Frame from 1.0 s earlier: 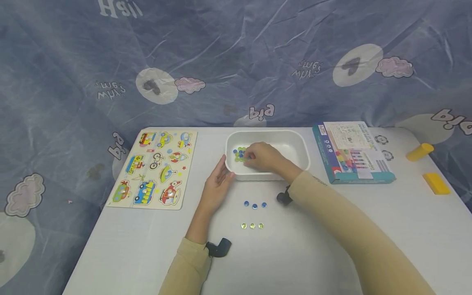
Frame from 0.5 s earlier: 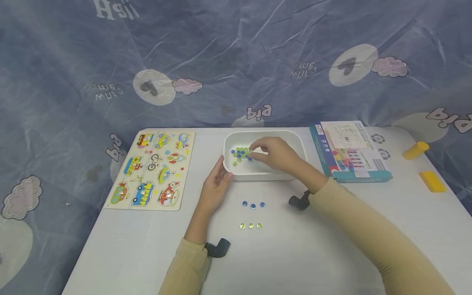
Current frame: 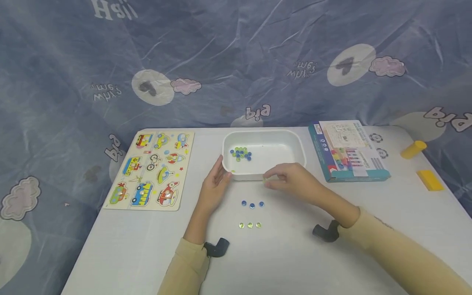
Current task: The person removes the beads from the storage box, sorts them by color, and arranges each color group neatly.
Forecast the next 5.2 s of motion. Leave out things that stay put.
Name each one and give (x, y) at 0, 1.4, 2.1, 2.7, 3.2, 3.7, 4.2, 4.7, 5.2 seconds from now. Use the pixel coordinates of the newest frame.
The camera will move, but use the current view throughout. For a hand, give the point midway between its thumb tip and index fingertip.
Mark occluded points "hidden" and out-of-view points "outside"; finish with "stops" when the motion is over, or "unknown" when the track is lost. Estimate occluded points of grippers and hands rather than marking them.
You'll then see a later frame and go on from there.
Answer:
yellow-green glass bead: (264, 180) (269, 223) stops
yellow-green glass bead: hidden hidden hidden hidden hidden hidden hidden (254, 169) (278, 198)
right hand: (269, 182) (274, 220) (273, 162) (261, 170) (246, 171) (241, 176) (241, 168) (258, 172) (283, 204)

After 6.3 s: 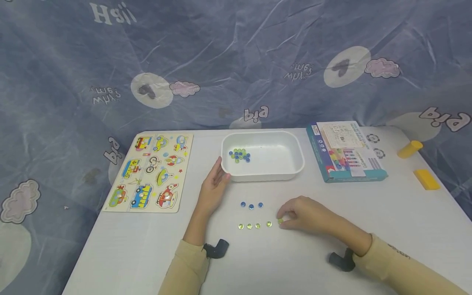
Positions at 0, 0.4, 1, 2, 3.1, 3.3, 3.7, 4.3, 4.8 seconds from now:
blue glass bead: hidden hidden hidden (247, 157) (264, 159) (270, 171) (274, 194) (270, 203) (269, 204)
right hand: (285, 225) (283, 219) (272, 173) (253, 161) (268, 162) (274, 174) (278, 197) (274, 206) unknown

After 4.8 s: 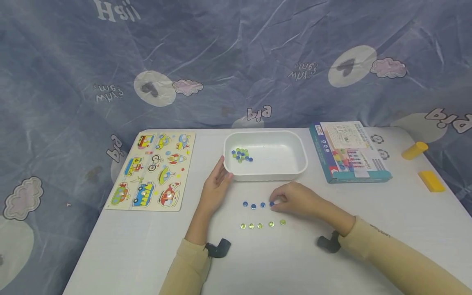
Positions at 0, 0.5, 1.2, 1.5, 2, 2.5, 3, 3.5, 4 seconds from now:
blue glass bead: (251, 160) (251, 160) (251, 160) (251, 158) (251, 158) (264, 159) (284, 191) (284, 203) (284, 204)

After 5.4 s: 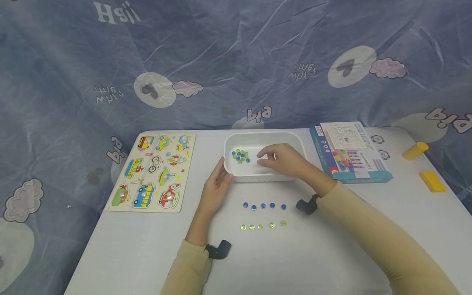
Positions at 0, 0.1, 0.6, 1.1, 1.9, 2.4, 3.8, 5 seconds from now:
yellow-green glass bead: hidden hidden hidden hidden (247, 151) (283, 183) (295, 223) (295, 223)
right hand: (263, 161) (260, 160) (246, 161) (243, 161) (254, 153) (287, 187) (299, 208) (262, 172)

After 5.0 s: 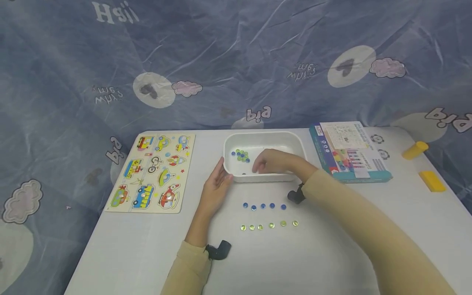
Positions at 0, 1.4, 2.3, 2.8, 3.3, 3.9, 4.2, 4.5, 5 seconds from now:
blue glass bead: (244, 174) (242, 159) (291, 200) (292, 203) stops
right hand: (262, 172) (246, 160) (296, 203) (296, 208) (297, 202) (274, 164) (258, 157) (250, 160) (246, 159)

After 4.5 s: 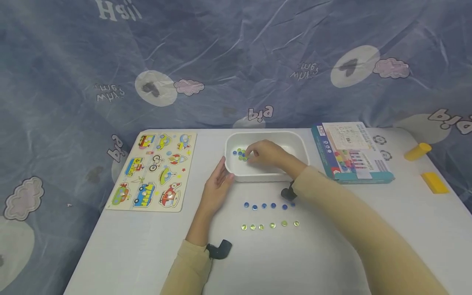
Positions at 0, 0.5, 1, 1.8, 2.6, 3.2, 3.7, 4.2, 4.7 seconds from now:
yellow-green glass bead: hidden hidden (251, 151) (308, 204) (308, 222) stops
right hand: (252, 159) (248, 159) (257, 152) (314, 207) (314, 225) (316, 215) (296, 168) (271, 168) (254, 172)

